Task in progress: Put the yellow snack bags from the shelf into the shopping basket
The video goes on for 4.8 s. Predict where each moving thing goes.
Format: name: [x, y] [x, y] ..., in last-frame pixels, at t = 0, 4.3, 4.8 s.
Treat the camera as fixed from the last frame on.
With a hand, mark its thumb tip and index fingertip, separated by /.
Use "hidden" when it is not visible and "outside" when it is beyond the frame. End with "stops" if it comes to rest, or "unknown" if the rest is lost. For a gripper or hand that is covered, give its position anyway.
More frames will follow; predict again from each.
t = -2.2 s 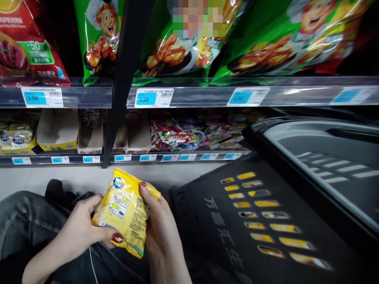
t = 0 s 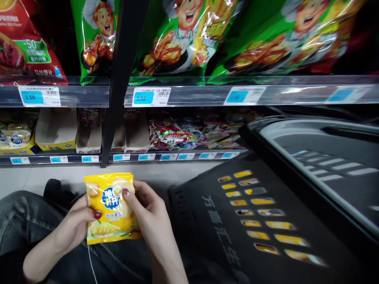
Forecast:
pale yellow snack bag: hidden [14, 167] [102, 208]
left hand: [101, 215]/[107, 194] [0, 148]/[1, 156] [92, 211]/[91, 176]

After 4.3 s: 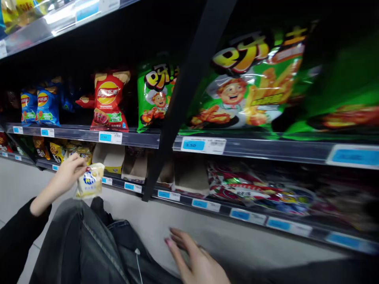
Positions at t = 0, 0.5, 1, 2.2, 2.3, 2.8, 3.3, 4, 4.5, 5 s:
pale yellow snack bag: [90, 181] [160, 242] [164, 250] [143, 237] [145, 245] [169, 261] [167, 257] [173, 267] [171, 259] [165, 260]
left hand: [86, 166]/[85, 171] [151, 240]/[148, 208] [158, 270]/[158, 240] [137, 238]/[166, 239] [132, 228]/[171, 248] [161, 272]/[166, 250] outside/[167, 243] outside/[170, 256] [170, 282]/[171, 262] [152, 278]/[157, 259]

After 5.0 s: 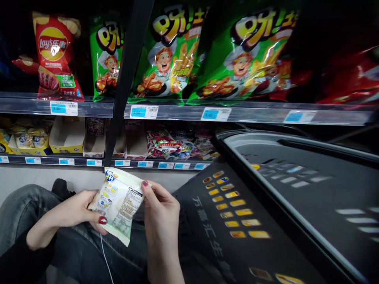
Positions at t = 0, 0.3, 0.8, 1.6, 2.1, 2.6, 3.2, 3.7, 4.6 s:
pale yellow snack bag: [118, 204] [118, 192] [111, 187] [112, 193] [111, 193] [112, 192] [128, 198] [129, 189] [117, 200]
left hand: [109, 222]/[113, 208] [106, 201]/[108, 181] [113, 199]/[108, 174] [112, 203]/[109, 179] [111, 200]/[108, 179] [112, 204]/[108, 180] [52, 147]/[53, 138] [46, 133]/[45, 128] [79, 180]/[80, 186]
right hand: [142, 181]/[138, 184] [141, 181]/[138, 185] [110, 188]/[109, 183] [111, 186]/[113, 184] [112, 185]/[112, 184] [110, 188]/[112, 182] [109, 202]/[114, 189] [113, 192]/[120, 181] [117, 201]/[115, 185]

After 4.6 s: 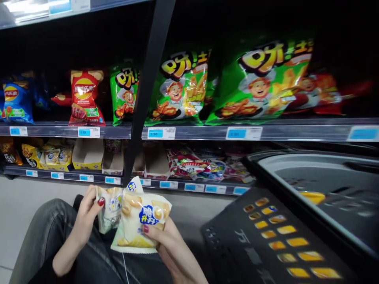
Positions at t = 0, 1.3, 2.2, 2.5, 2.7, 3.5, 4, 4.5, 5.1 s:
pale yellow snack bag: [141, 222] [167, 206] [156, 206] [155, 206] [154, 205] [157, 207] [156, 206] [155, 206] [138, 205]
pale yellow snack bag: [113, 207] [116, 210] [110, 198] [92, 205] [78, 210] [108, 208] [110, 202] [113, 211] [108, 216]
left hand: [103, 198]/[103, 204] [113, 208]/[116, 198] [105, 204]/[103, 188] unknown
right hand: [141, 224]/[138, 206] [166, 205]/[158, 196] [152, 203]/[157, 196] [152, 203]/[157, 196] [150, 202]/[155, 196] [153, 203]/[158, 198] [154, 206]/[158, 198] [152, 204]/[157, 199] [135, 205]/[141, 202]

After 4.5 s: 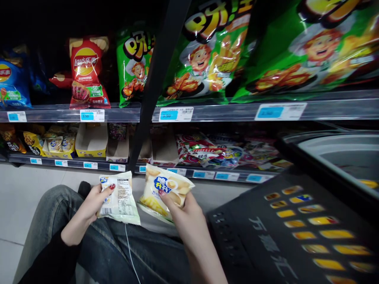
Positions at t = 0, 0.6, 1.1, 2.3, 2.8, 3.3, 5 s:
pale yellow snack bag: [165, 193] [146, 192] [132, 189] hidden hidden hidden hidden
pale yellow snack bag: [119, 198] [114, 203] [119, 202] [147, 193] [139, 194] [144, 195] [154, 193]
left hand: [116, 185]/[118, 184] [108, 184]/[113, 182] [128, 201]/[128, 190] [68, 144]/[67, 140] [64, 128]/[62, 125] unknown
right hand: [161, 191]/[166, 185] [143, 192]/[149, 189] [133, 199]/[139, 186] [140, 187]/[142, 182] [134, 187]/[140, 185] [140, 184]/[144, 183] [143, 187]/[148, 182]

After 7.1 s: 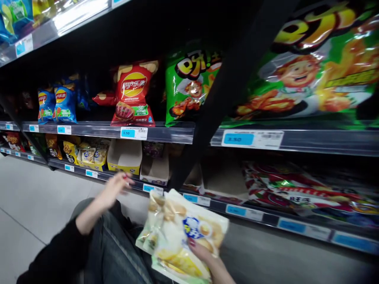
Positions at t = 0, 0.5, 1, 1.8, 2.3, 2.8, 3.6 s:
pale yellow snack bag: [148, 225] [159, 229] [159, 224] hidden hidden hidden hidden
pale yellow snack bag: [188, 240] [206, 245] [203, 244] [228, 246] [220, 247] [216, 243] [200, 234]
pale yellow snack bag: hidden hidden [93, 149] [145, 213] [103, 226] [134, 250] [162, 228]
right hand: [182, 231]/[176, 218] [189, 241]/[191, 237] [193, 238]/[182, 222] [227, 242]/[226, 226] [212, 236]/[213, 223] [209, 235]/[210, 223] [184, 230]/[207, 234]

